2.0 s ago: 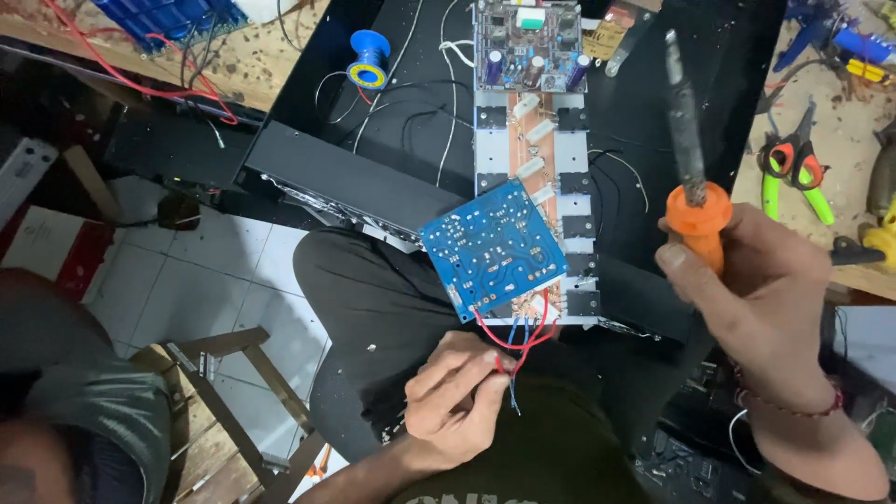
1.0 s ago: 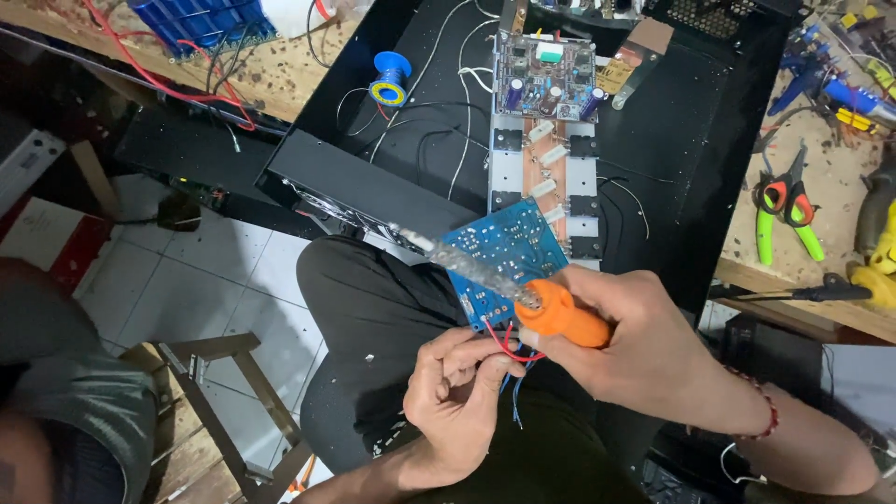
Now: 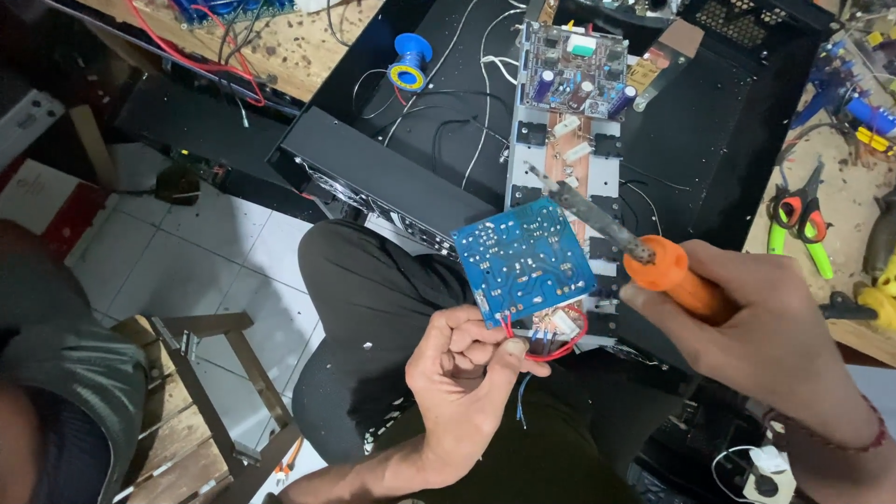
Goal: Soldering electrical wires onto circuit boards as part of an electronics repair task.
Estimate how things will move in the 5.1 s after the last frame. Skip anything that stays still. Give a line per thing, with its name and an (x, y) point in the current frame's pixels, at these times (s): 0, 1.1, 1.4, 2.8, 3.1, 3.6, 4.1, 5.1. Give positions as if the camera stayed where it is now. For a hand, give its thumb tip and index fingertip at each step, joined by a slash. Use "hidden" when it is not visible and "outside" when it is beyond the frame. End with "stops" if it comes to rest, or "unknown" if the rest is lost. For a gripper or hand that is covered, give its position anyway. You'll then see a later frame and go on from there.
orange-handled soldering iron: (641, 253) (653, 321) (649, 322) (647, 328) (648, 329) (657, 328) (648, 327) (673, 324)
left hand: (515, 342)/(495, 331) (516, 330)/(497, 329) (512, 329)/(495, 330) (506, 325)/(493, 336) stops
right hand: (634, 304)/(652, 297) (712, 368)/(682, 298) (711, 372)/(678, 301) (711, 384)/(682, 315) (712, 382)/(685, 317) (722, 383)/(696, 316) (715, 386)/(692, 318) (728, 365)/(720, 308)

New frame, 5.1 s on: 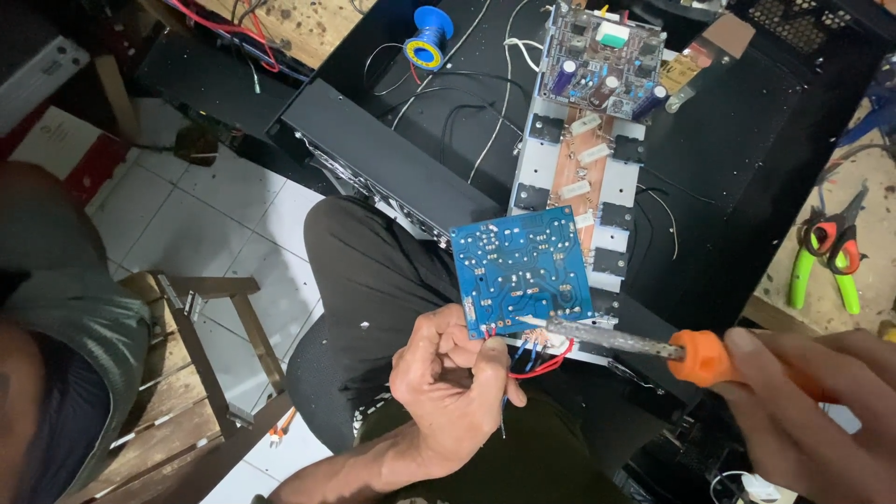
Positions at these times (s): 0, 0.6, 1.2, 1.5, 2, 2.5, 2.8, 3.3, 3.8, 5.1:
orange-handled soldering iron: (675, 353) (684, 315) (674, 311) (690, 309) (692, 317) (681, 312) (644, 342) (634, 268) (576, 225) (650, 368)
blue circuit board: (522, 272) (526, 270) (526, 270) (526, 273) (524, 270) (526, 272) (523, 272) (517, 277) (555, 294) (561, 297)
left hand: (488, 338)/(483, 341) (494, 337)/(485, 351) (495, 338)/(485, 339) (492, 340)/(487, 343) (491, 345)/(480, 335) (463, 350)/(459, 317) (503, 354)/(472, 326) (489, 347)/(473, 317) (513, 353)/(489, 306) (506, 346)/(494, 327)
right hand: (729, 404)/(727, 344) (727, 362)/(741, 308) (713, 360)/(736, 303) (724, 358)/(756, 302) (723, 367)/(757, 315) (715, 362)/(747, 308) (687, 398)/(699, 331) (675, 330)/(685, 256) (598, 269)/(615, 269) (697, 421)/(686, 338)

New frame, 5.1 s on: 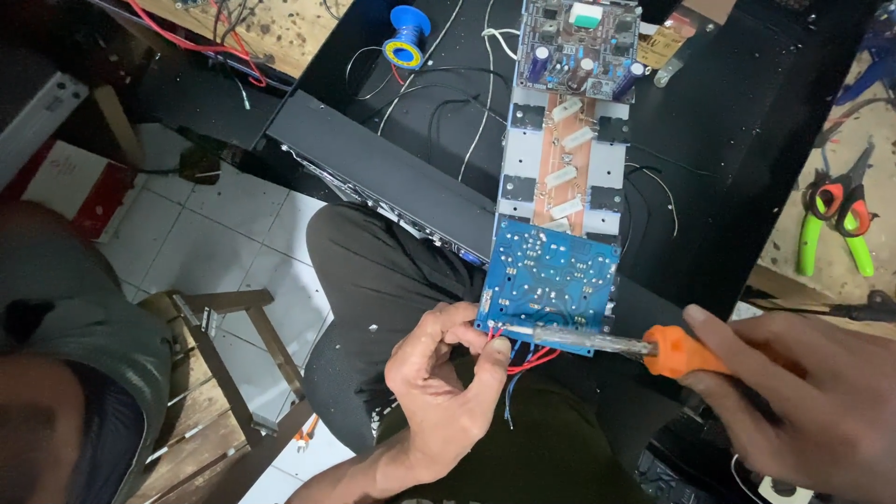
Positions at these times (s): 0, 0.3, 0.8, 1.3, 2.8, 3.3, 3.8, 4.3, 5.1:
orange-handled soldering iron: (650, 349) (645, 350) (648, 350) (646, 353) (652, 356) (707, 288) (735, 248) (733, 254) (729, 257)
left hand: (498, 338)/(484, 321) (497, 337)/(486, 330) (496, 337)/(486, 338) (496, 338)/(486, 325) (488, 339)/(480, 352) (491, 340)/(480, 349) stops
right hand: (702, 398)/(682, 316) (701, 403)/(679, 324) (698, 400)/(680, 323) (695, 409)/(684, 340) (704, 405)/(699, 343) (746, 334)/(768, 277) (756, 287)/(788, 233) (749, 278)/(755, 241) (738, 285)/(746, 256)

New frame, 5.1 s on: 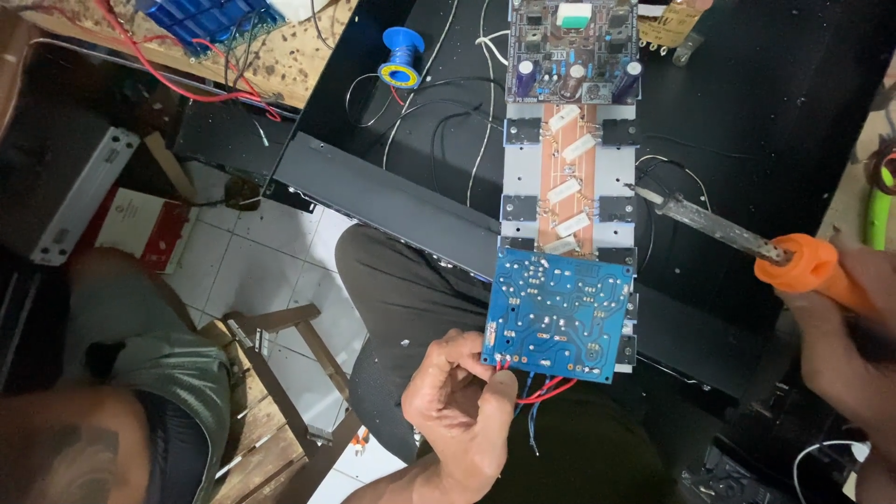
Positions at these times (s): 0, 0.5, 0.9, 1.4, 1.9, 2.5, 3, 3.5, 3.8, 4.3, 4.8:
orange-handled soldering iron: (773, 253) (785, 252) (795, 273) (756, 297) (748, 306) (731, 316) (716, 316) (704, 328) (701, 336) (704, 384) (700, 387)
red wire: (531, 400) (535, 427) stops
blue wire: hidden (523, 398) (530, 396) (528, 395) (532, 395) (533, 392) (535, 393) (536, 406) (541, 405) stops
left hand: (500, 370)/(491, 379) (449, 383)/(448, 343) (507, 417)/(521, 380) (533, 424)/(549, 441) (539, 432)/(544, 446) (538, 431)/(544, 439) (529, 409)/(528, 397) (509, 395)/(513, 384) (514, 410)/(523, 383) (522, 413)/(530, 400) (522, 397)/(530, 390)
right hand: (785, 286)/(794, 251) (799, 290)/(823, 235) (813, 312)/(851, 258) (779, 342)/(829, 305) (772, 345)/(818, 314) (757, 347)/(800, 317) (740, 343)/(779, 314) (733, 356)/(768, 322) (736, 370)/(770, 329) (752, 419)/(763, 371) (749, 420)/(762, 378)

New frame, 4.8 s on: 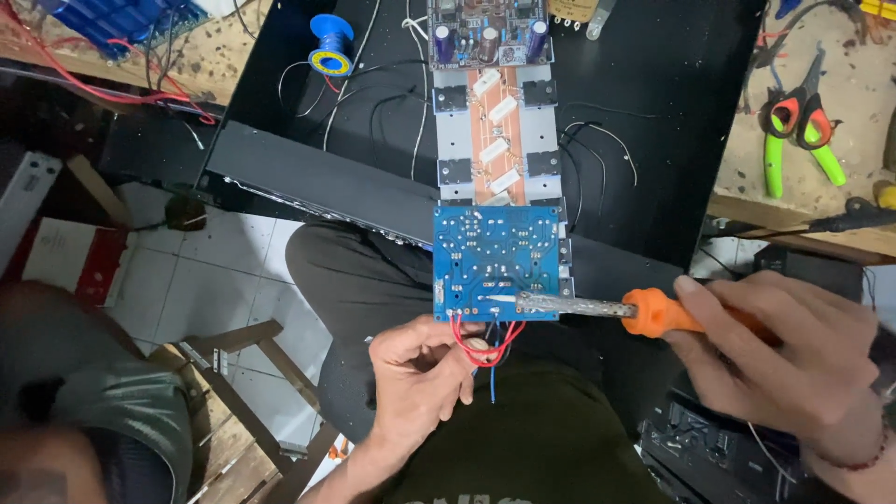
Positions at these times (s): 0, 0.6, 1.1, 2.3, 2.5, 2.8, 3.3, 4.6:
orange-handled soldering iron: (630, 311) (641, 322) (632, 326) (640, 328) (636, 330) (634, 332) (646, 329) (629, 324)
left hand: (473, 343)/(479, 335) (473, 346)/(472, 337) (468, 356)/(472, 337) (470, 355)/(473, 332) (472, 356)/(471, 330) (462, 353)/(469, 329) (464, 347)/(463, 351) (475, 332)/(468, 342)
right hand: (674, 333)/(678, 290) (694, 363)/(687, 301) (683, 360)/(679, 308) (698, 379)/(695, 325) (698, 381)/(689, 329) (708, 393)/(683, 336) (703, 384)/(697, 329) (677, 359)/(681, 322)

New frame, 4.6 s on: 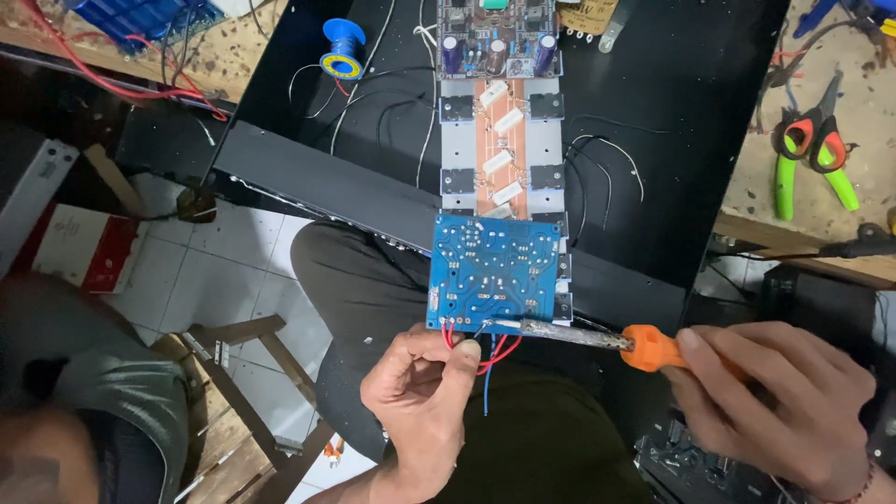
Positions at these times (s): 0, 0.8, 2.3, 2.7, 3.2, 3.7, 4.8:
orange-handled soldering iron: (627, 344) (629, 347) (636, 363) (635, 364) (635, 362) (635, 360) (646, 341)
right hand: (675, 382)/(680, 346) (682, 407)/(681, 355) (712, 435)/(697, 382) (716, 438)/(695, 387) (702, 424)/(692, 381) (699, 424)/(691, 380) (700, 392)/(700, 361)

